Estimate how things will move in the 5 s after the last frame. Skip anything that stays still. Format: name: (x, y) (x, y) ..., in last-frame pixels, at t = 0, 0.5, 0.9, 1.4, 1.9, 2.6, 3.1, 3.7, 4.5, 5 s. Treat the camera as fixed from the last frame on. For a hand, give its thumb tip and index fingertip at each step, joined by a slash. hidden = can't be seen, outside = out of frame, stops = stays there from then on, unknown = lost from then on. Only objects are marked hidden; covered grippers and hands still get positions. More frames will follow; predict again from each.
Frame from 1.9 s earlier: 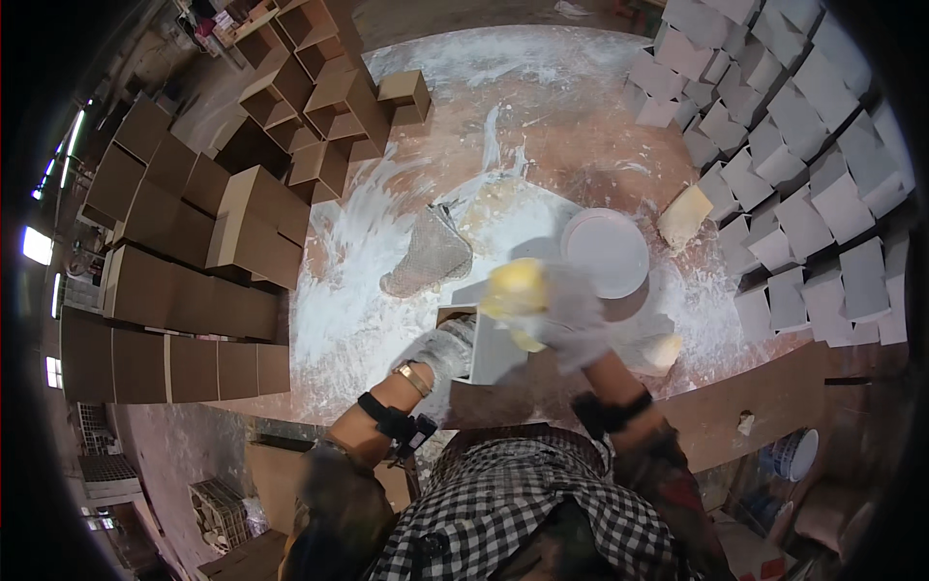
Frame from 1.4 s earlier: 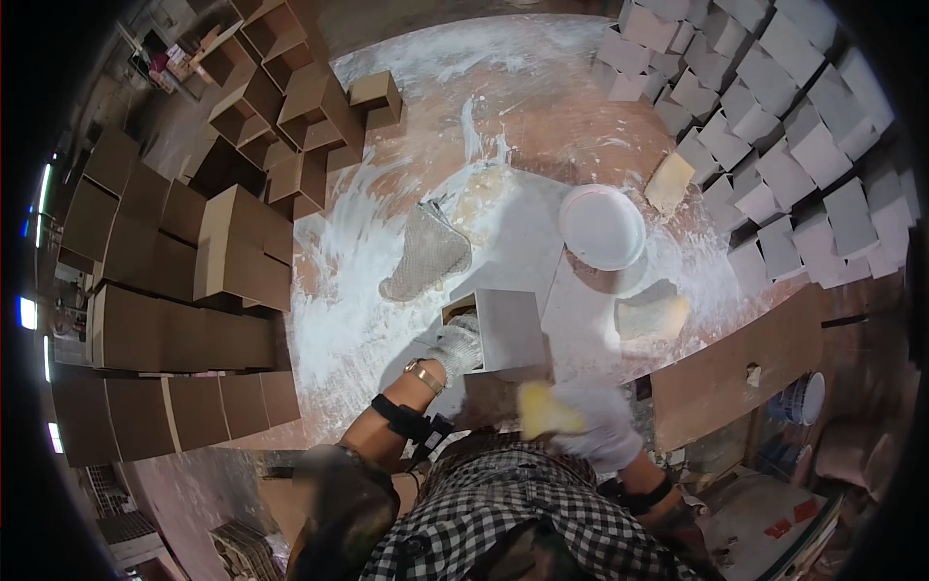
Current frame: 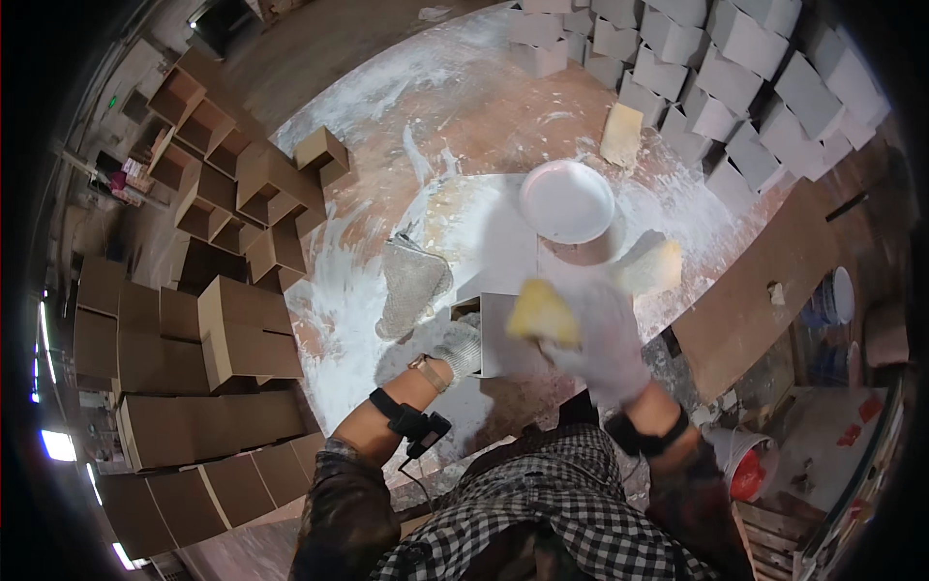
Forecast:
white-painted open box: (501, 336) (487, 341) (507, 322) (514, 316) (505, 319) (506, 317) (451, 327) (473, 278) outside outside
yellow sponge: (541, 315) (526, 324) (513, 370) (515, 374) (528, 283) (523, 388) (525, 366) (668, 277) (698, 227) (712, 219)
left hand: (505, 341)/(508, 326) (492, 333)/(501, 325) (508, 330)/(509, 316) (511, 321)/(515, 292) (505, 300)/(516, 303) (510, 325)/(509, 317) (400, 337)/(438, 322) (454, 295)/(452, 255) unknown
right hand: (545, 337)/(555, 301) (522, 351)/(541, 311) (504, 391)/(510, 367) (508, 395)/(514, 363) (520, 300)/(534, 275) (525, 402)/(524, 372) (512, 369)/(504, 336) (668, 264)/(654, 232) (687, 257)/(682, 235) (695, 247)/(695, 217)

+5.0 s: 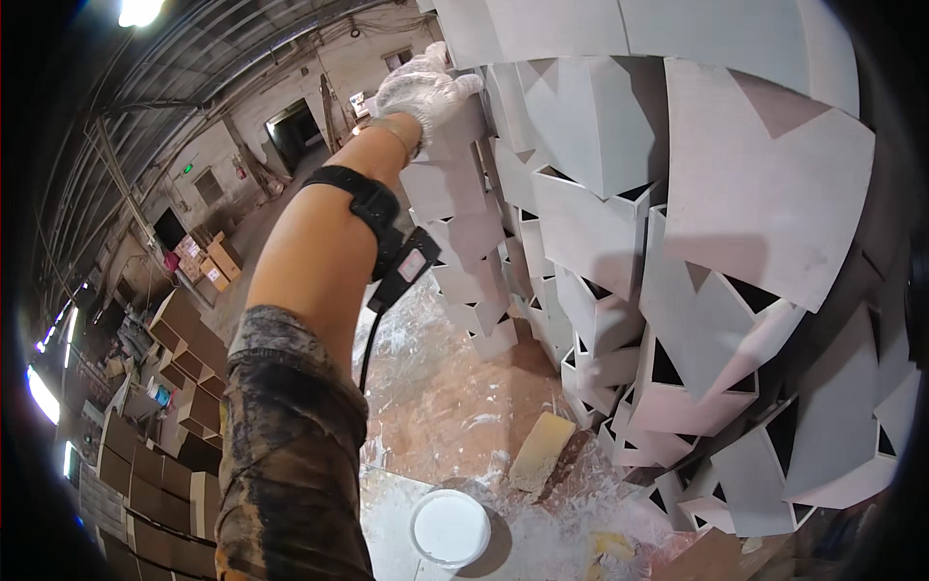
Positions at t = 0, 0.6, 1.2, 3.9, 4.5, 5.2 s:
white-painted open box: (440, 116) (426, 117) (408, 120) hidden hidden hidden
sponge coated in white paint: hidden hidden hidden (432, 579) outside outside
brown open box: hidden hidden hidden (254, 463) (260, 477) outside
left hand: (479, 82)/(440, 48) (463, 88)/(420, 64) (413, 282)/(410, 239) (271, 475)/(273, 477) (266, 489)/(263, 484) outside
right hand: (605, 557)/(616, 527) (599, 556)/(619, 521) (593, 557)/(623, 520) outside/(425, 570) (406, 575)/(419, 560) outside

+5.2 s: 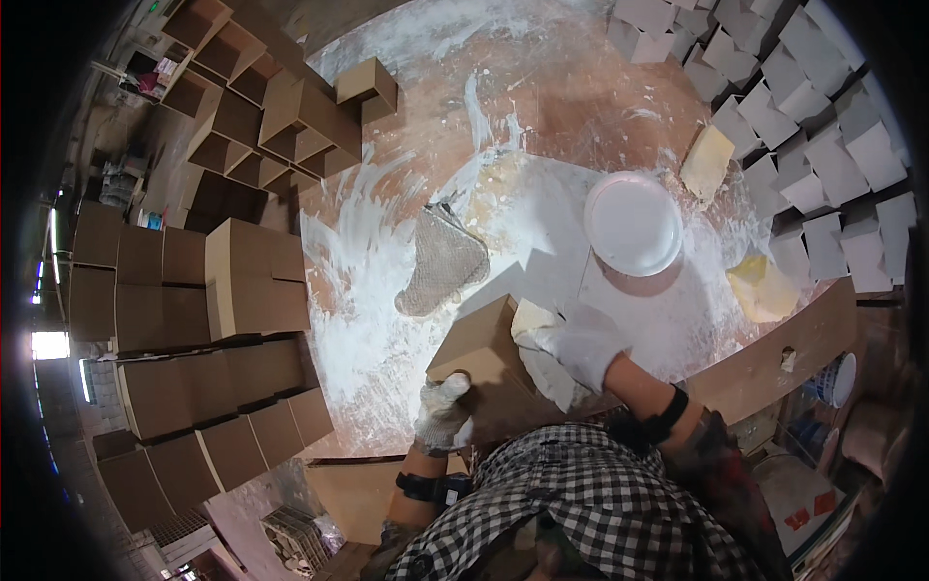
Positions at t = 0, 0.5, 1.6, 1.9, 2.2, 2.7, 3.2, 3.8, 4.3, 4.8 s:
sponge coated in white paint: (543, 349) (508, 326) (479, 383) (503, 347) (472, 344) (458, 407) (462, 354) (442, 374) (502, 349) (450, 341)
brown open box: (483, 357) (471, 358) (465, 366) (454, 366) (450, 357) (460, 358) (456, 330) (445, 337) (460, 337) (464, 343)
left hand: (456, 376)/(464, 360) (451, 370)/(452, 357) (444, 385)/(438, 367) (422, 381)/(437, 363) (420, 375)/(435, 357) (424, 359)/(438, 343) (410, 361)/(433, 345) (411, 353)/(436, 334) (410, 341)/(426, 325) (419, 350)/(432, 333)
right hand: (532, 338)/(544, 322) (482, 301)/(487, 303) (492, 387)/(468, 365) (483, 338)/(491, 326) (448, 330)/(463, 310) (475, 407)/(462, 400) (471, 361)/(458, 348) (454, 368)/(441, 358) (521, 355)/(510, 351) (457, 340)/(442, 329)

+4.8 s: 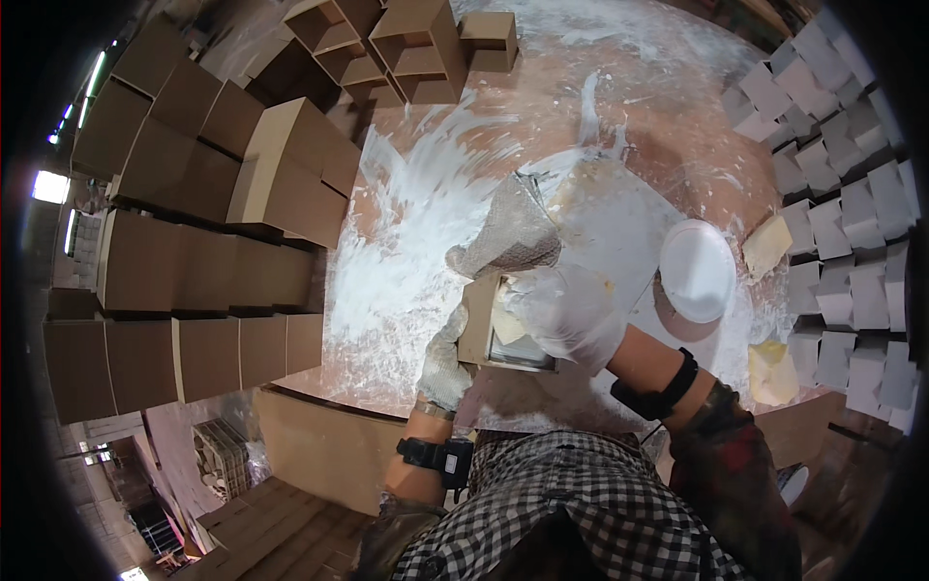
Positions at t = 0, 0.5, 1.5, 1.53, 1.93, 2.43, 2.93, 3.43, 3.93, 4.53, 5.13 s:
sponge coated in white paint: (511, 315) (518, 298) (604, 387) (609, 375) (562, 336) (558, 386) (592, 387) (580, 374) (575, 325) (590, 333) (596, 366)
brown open box: (502, 322) (508, 320) (513, 339) (513, 339) (513, 340) (519, 336) (520, 334) (517, 339) (526, 336) stops
left hand: (456, 313)/(471, 301) (460, 312)/(478, 298) (463, 330)/(478, 319) (463, 330)/(477, 319) (466, 329)/(483, 316) (475, 320)/(486, 313) (471, 322)/(484, 311) (470, 332)/(486, 321) (485, 329)/(497, 329) (478, 334)/(489, 327) (479, 326)/(490, 320)
right hand: (519, 316)/(506, 300) (531, 293)/(529, 287) (578, 366)/(579, 368) (584, 361)/(582, 360) (563, 342)/(567, 332) (562, 374)/(563, 376) (586, 382)/(584, 380) (577, 353)/(579, 343) (572, 314)/(572, 297) (596, 336)/(577, 324) (607, 392)/(591, 363)

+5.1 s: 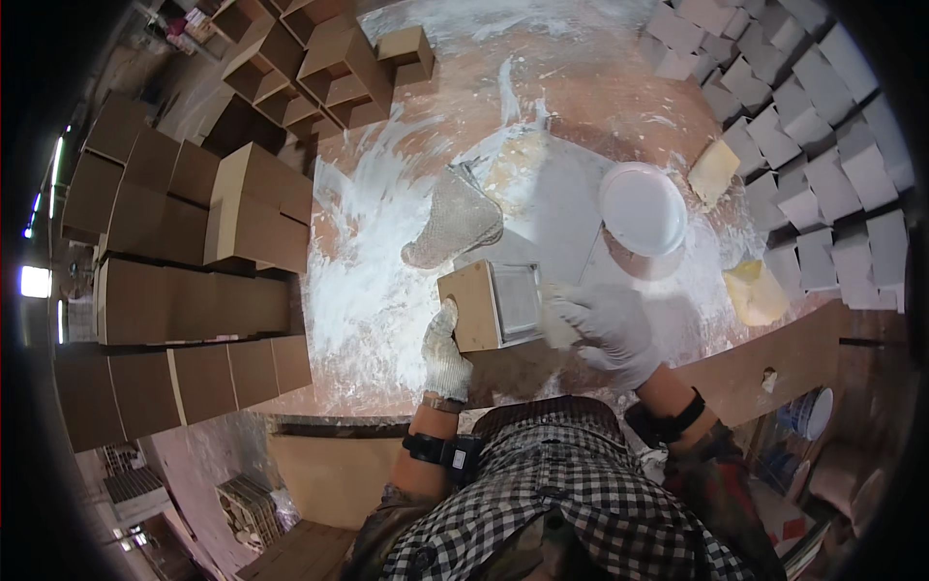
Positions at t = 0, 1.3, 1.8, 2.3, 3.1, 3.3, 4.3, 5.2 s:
sponge coated in white paint: (560, 315) (668, 207) (652, 214) (641, 303) (582, 287) (579, 373) (599, 380) (584, 364)
brown open box: (491, 305) (541, 294) (527, 285) (544, 305) (543, 310) (554, 309) (547, 308) (529, 344)
left hand: (446, 306)/(458, 300) (539, 334)/(539, 312) (527, 315)/(523, 299) (536, 331)/(541, 315) (547, 330)/(548, 308) (559, 340)/(554, 317) (540, 333)/(542, 318) (540, 324)/(553, 307)
right hand: (579, 340)/(554, 313) (671, 211)/(666, 205) (658, 228)/(660, 222) (639, 323)/(630, 291) (579, 294)/(568, 279) (580, 373)/(573, 370) (608, 385)/(597, 378) (585, 376)/(579, 365)

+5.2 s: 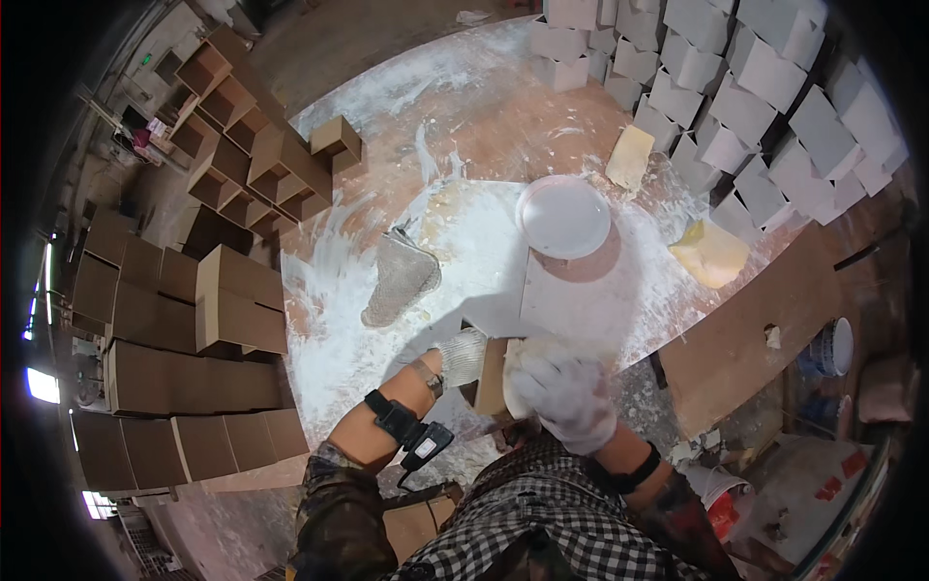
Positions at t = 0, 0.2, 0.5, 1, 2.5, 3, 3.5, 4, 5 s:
sponge coated in white paint: (525, 375) (515, 315) (519, 379) (528, 357) (553, 318) (546, 330) (525, 351) (523, 377) (579, 296)
brown open box: (496, 378) (499, 348) (499, 365) (509, 364) (510, 334) (507, 344) (511, 338) (514, 334) (541, 337)
left hand: (501, 356)/(510, 338) (504, 357)/(509, 339) (503, 366)/(506, 352) (512, 373)/(508, 350) (514, 348)/(512, 328) (510, 348)/(514, 326) (527, 344)/(520, 332) (534, 345)/(531, 336) (545, 346)/(537, 336)
right hand: (533, 386)/(519, 376) (525, 326)/(514, 314) (531, 379)/(516, 368) (542, 353)/(524, 341) (555, 325)/(549, 325) (552, 339)/(551, 341) (539, 357)/(524, 346) (535, 387)/(522, 380) (587, 313)/(577, 294)

